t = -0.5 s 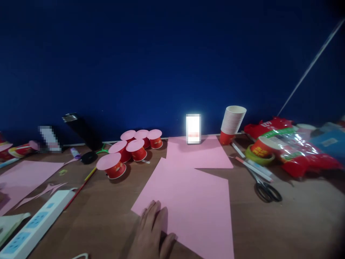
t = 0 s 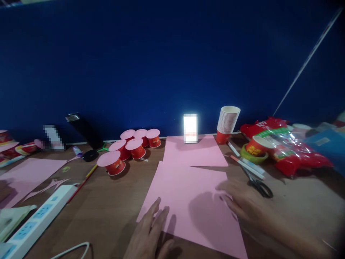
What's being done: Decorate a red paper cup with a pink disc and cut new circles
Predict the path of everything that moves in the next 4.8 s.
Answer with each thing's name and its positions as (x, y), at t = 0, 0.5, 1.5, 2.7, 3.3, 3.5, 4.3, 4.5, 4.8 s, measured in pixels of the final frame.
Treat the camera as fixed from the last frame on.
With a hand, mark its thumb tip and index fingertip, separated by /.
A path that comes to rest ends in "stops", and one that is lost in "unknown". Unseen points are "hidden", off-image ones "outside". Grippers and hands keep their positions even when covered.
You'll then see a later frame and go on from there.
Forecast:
pink paper sheet: (193, 206) (195, 208) (191, 200) (200, 205) (213, 208) (208, 211) (209, 210) (209, 205) (209, 205)
left hand: (166, 236)/(166, 209) (158, 190)/(153, 185) (162, 172)/(159, 163) (164, 170)/(161, 166) (198, 212)/(205, 211) (194, 203)/(201, 204) (192, 206)/(196, 195) (191, 204)/(196, 190) (191, 202)/(196, 190)
right hand: (222, 193)/(215, 189) (212, 178)/(218, 176) (213, 171)/(214, 164) (218, 166)/(215, 167) (198, 165)/(192, 156) (198, 190)/(191, 175) (203, 202)/(201, 184) (203, 198)/(199, 180) (202, 197)/(199, 180)

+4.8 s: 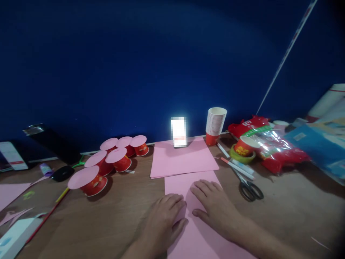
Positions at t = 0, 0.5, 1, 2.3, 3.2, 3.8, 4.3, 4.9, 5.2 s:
single red paper cup: (246, 147) (244, 149) (240, 133) (229, 137) stops
yellow tape roll: (242, 155) (242, 155) (242, 155) (200, 173) (176, 187) stops
left hand: (183, 218)/(187, 203) (181, 217)/(186, 204) (181, 217)/(187, 204) (184, 223)/(186, 211) (185, 227)/(183, 231) (188, 224)/(184, 229) stops
right hand: (195, 210)/(191, 190) (236, 156)/(238, 144) (241, 133)/(243, 129) (208, 180)/(204, 178) (180, 199)/(181, 204) (180, 199)/(181, 171) stops

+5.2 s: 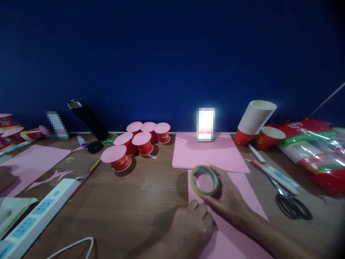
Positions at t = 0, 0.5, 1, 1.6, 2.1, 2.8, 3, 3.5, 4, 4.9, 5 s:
left hand: (211, 221)/(207, 224) (212, 220)/(208, 222) (212, 221)/(208, 223) (210, 221)/(207, 222) (210, 221)/(207, 223) (211, 220)/(206, 224) (211, 223)/(206, 225) (212, 224)/(206, 225) (210, 219)/(207, 220) (216, 236)/(213, 230) (212, 232)/(212, 238)
right hand: (207, 192)/(210, 167) (206, 197)/(211, 166) (208, 188)/(217, 162) (206, 195)/(212, 163) (206, 193)/(209, 165) (204, 191)/(206, 167) (204, 191)/(207, 167) (203, 192)/(207, 166) (206, 197)/(213, 164) (233, 169)/(226, 163) (234, 169)/(227, 162)

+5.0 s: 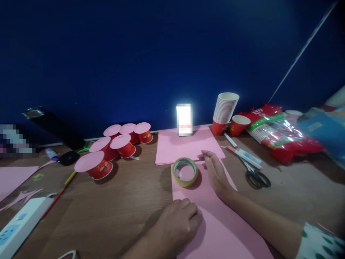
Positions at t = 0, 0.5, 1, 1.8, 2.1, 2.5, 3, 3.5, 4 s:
white marker with orange cap: (244, 158) (244, 158) (244, 158) (244, 158) (244, 158) (244, 158) (240, 154) (233, 155) (186, 199)
left hand: (193, 217)/(194, 222) (209, 250)/(200, 223) (198, 241)/(199, 223) (199, 242)/(197, 225) (198, 240)/(197, 224) (206, 244)/(197, 224) (204, 240)/(197, 223) (207, 232)/(202, 225) (190, 199)/(187, 201)
right hand: (207, 157)/(202, 152) (208, 209)/(201, 199) (207, 251)/(203, 245) (208, 258)/(201, 247) (206, 254)/(200, 246) (228, 190)/(220, 180) (236, 152)/(237, 148) (228, 152)/(228, 152) (187, 194)/(191, 197)

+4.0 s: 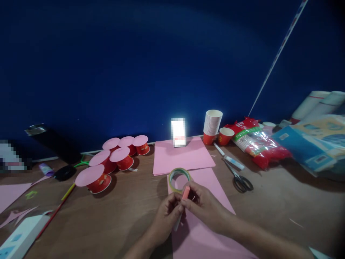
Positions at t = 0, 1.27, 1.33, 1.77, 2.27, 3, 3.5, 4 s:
white marker with orange cap: (182, 205) (211, 243) (211, 241) (206, 211) (203, 221) (206, 228) (223, 157) (216, 154)
left hand: (185, 204)/(183, 207) (213, 250)/(197, 241) (212, 250)/(197, 239) (195, 220)/(195, 224) (199, 229)/(194, 226) (205, 233)/(196, 231) (190, 218)/(191, 200) (192, 221)/(197, 209)

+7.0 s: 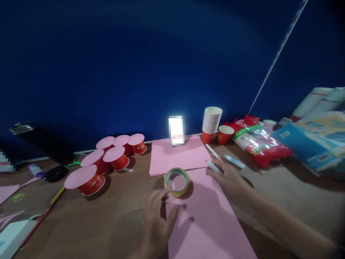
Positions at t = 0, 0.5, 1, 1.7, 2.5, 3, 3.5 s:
white marker with dark cap: (215, 168) (220, 147) (188, 168) (188, 171) (191, 165) (185, 168) (182, 157)
left hand: (176, 204)/(171, 192) (185, 211)/(189, 205) (198, 232)/(197, 227) outside (182, 197)/(182, 185) (184, 201)/(186, 190) (187, 203)/(186, 189)
right hand: (208, 171)/(209, 172) (219, 148)/(222, 149) (186, 169)/(183, 162) (184, 172)/(183, 167) (187, 168)/(185, 164) (181, 171)/(179, 168) (185, 155)/(182, 152)

